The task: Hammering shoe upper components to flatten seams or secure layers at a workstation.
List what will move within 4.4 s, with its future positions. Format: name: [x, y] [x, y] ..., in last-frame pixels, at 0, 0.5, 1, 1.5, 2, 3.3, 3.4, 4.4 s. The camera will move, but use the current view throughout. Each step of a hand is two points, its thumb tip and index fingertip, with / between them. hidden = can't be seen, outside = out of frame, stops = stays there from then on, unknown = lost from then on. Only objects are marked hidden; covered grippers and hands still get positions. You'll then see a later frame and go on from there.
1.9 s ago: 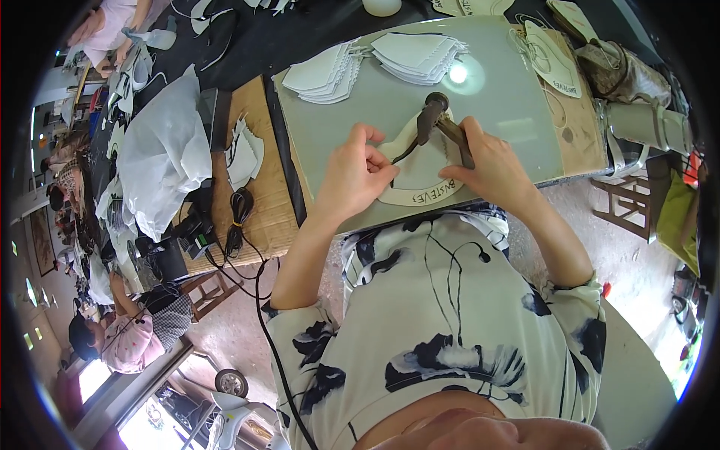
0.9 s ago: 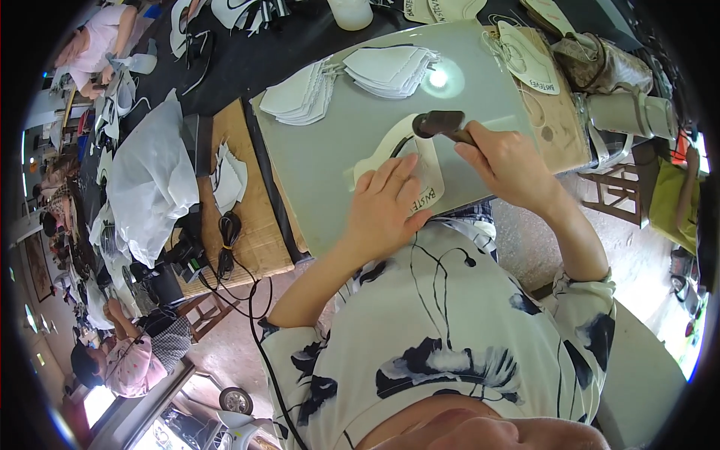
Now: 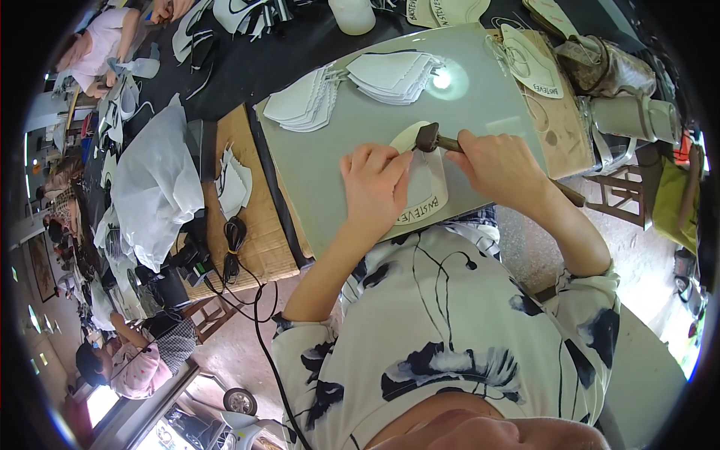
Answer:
hammer with wooden handle: [451, 144] [452, 135] [465, 140] [468, 153] [463, 167] [463, 164] [464, 164] [454, 174]
left hand: [403, 171]/[409, 154] [408, 173]/[412, 154] [407, 188]/[409, 162] [412, 189]/[410, 163] [411, 190]/[412, 166] [400, 198]/[399, 172] [399, 199]/[399, 173] [400, 192]/[404, 179]
right hand: [454, 156]/[477, 154] [453, 150]/[476, 146] [461, 155]/[484, 150] [466, 165]/[488, 159] [456, 171]/[483, 164] [460, 177]/[481, 167] [461, 176]/[482, 166] [451, 184]/[472, 174]

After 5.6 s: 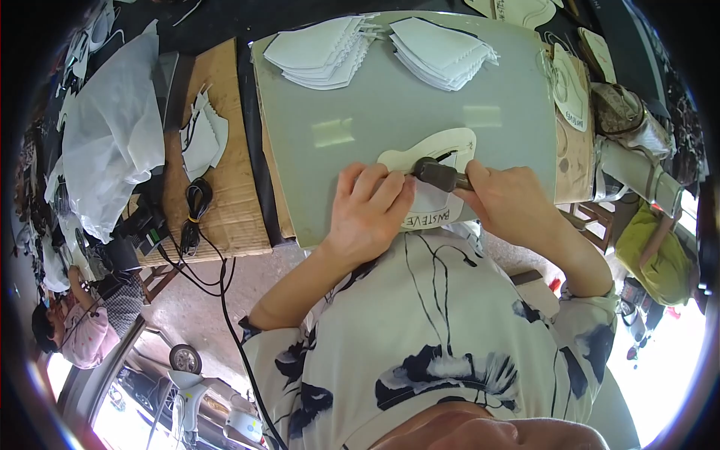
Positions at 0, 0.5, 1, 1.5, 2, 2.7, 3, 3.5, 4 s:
hammer with wooden handle: [461, 181] [461, 186] [459, 187] [452, 189] [440, 184] [500, 138] [504, 160] [484, 155] [482, 154]
white shoe piece with black trim: [425, 195] [423, 197] [419, 200] [415, 200] [414, 202] [424, 188] [427, 177] stops
left hand: [402, 201]/[407, 182] [404, 199]/[406, 184] [396, 205]/[393, 187] [394, 202]/[391, 184] [392, 200]/[376, 175] [407, 218]/[413, 191] [412, 207]/[415, 174] [406, 197]/[412, 167] [407, 151]/[431, 144]
right hand: [458, 195]/[483, 185] [456, 197]/[482, 190] [455, 197]/[478, 186] [450, 201]/[475, 186] [433, 197]/[456, 185] [485, 150]/[503, 148] [497, 169]/[513, 173] [480, 165]/[498, 168] [475, 161]/[491, 165]

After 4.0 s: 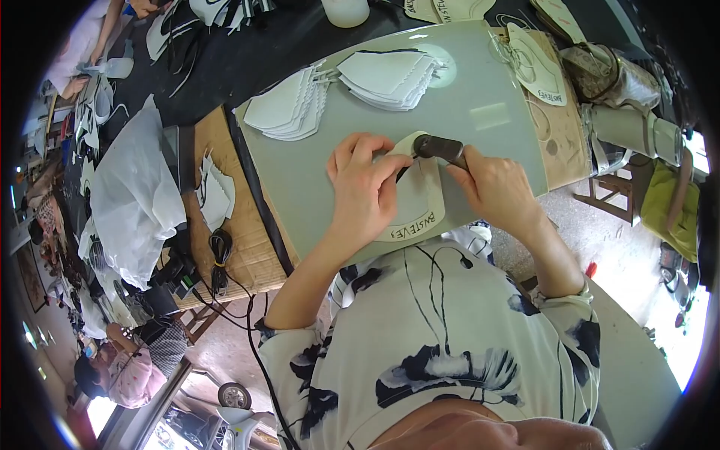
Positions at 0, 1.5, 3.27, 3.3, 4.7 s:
hammer with wooden handle: [459, 160] [455, 171] [442, 133] stops
white shoe piece with black trim: [409, 191] [405, 196] [407, 184] [410, 183] [198, 116]
cream template marked BNSTEVE: [409, 193] [406, 195] [402, 178] [402, 179] [385, 174]
left hand: [387, 175]/[406, 163] [388, 178]/[387, 163] [388, 189]/[383, 181] [391, 190]/[386, 182] [210, 128]/[199, 140]
right hand: [453, 168]/[471, 168] [451, 181]/[477, 177] [429, 129]/[433, 146] stops

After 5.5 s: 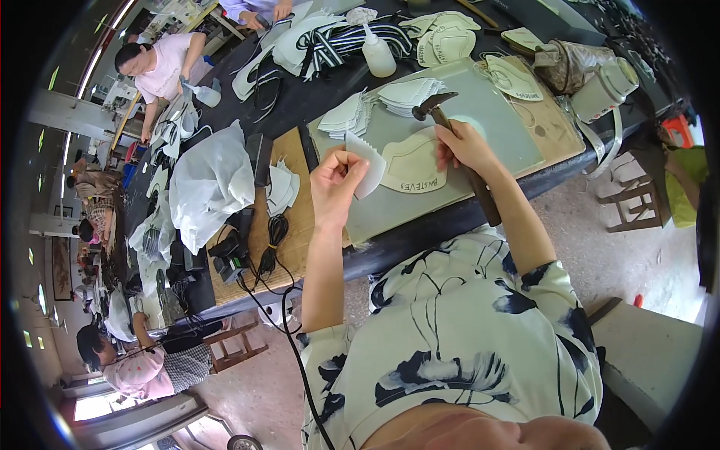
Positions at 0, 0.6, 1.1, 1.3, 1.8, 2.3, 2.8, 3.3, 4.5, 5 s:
hammer with wooden handle: [449, 133] [453, 129] [424, 114] [448, 121] [457, 131] [447, 133] [439, 140] [441, 137] [448, 129] [448, 134]
white shoe piece with black trim: [364, 165] [388, 178] [386, 174] [397, 155] [410, 163] stops
left hand: [364, 165]/[357, 161] [386, 177]/[376, 168] [380, 174]/[374, 176] [394, 155]/[384, 153] [410, 166]/[395, 155] [410, 166]/[394, 150] [410, 167]/[394, 148] [405, 155]/[390, 142] [398, 166]/[389, 154] [413, 163]/[401, 141]
right hand: [435, 127]/[443, 144] [444, 132]/[452, 140] [415, 118]/[426, 128] [441, 126]/[450, 137] [451, 135]/[465, 148] [436, 135]/[435, 144] [430, 142]/[432, 150] [430, 138]/[434, 150] [438, 132]/[439, 143] [437, 135]/[439, 146]

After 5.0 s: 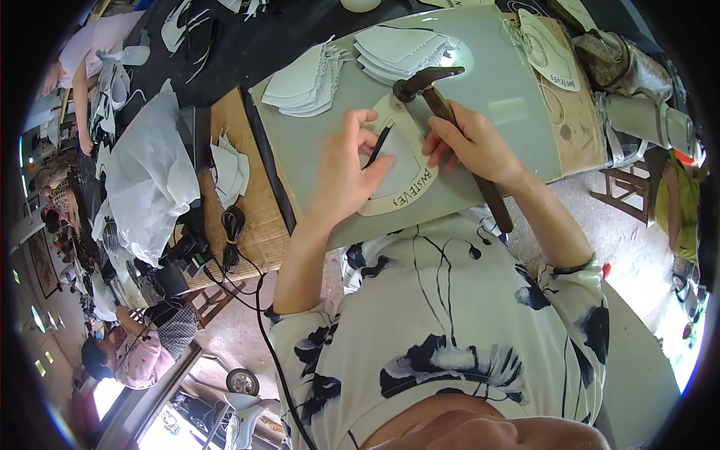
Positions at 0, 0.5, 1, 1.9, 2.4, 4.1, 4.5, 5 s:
hammer with wooden handle: [448, 118] [447, 120] [449, 122] [435, 140] [445, 127] [459, 129] [457, 124] [454, 132]
white shoe piece with black trim: [393, 161] [400, 173] [403, 174] [399, 179] [399, 170] [405, 156] stops
cream template marked BNSTEVE: [397, 160] [403, 175] [406, 176] [402, 178] [400, 168] [405, 156] stops
left hand: [396, 159]/[381, 125] [399, 166]/[381, 128] [398, 168]/[379, 138] [385, 196]/[365, 166] [388, 172]/[385, 142] [392, 151]/[400, 136] [393, 156]/[402, 137] [396, 158]/[403, 136]
right hand: [433, 119]/[433, 130] [432, 120]/[433, 131] [434, 123]/[434, 134] [422, 145]/[425, 151] [435, 131]/[433, 137] [459, 140]/[482, 139] [456, 139]/[482, 135] [461, 144]/[484, 140]

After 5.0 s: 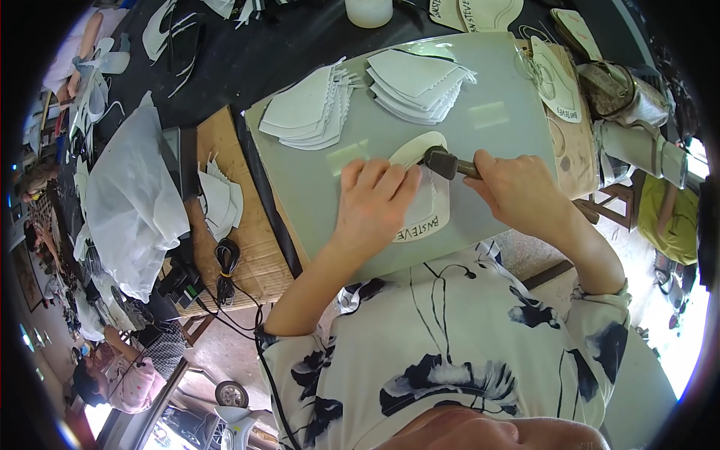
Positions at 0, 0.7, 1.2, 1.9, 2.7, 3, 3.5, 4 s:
hammer with wooden handle: [465, 168] [466, 168] [462, 178] [464, 174] [464, 180] [465, 176] [458, 176] [447, 190]
left hand: [404, 193]/[413, 171] [397, 196]/[404, 174] [402, 199]/[408, 178] [401, 205]/[404, 184] [393, 210]/[396, 191] [394, 217]/[399, 198] [389, 219]/[394, 200] [392, 226]/[386, 210]
right hand: [471, 181]/[493, 177] [467, 181]/[489, 175] [462, 189]/[487, 184] [467, 189]/[486, 183] [467, 194]/[486, 187] [462, 192]/[479, 184] [461, 195]/[479, 185] [449, 203]/[468, 191]

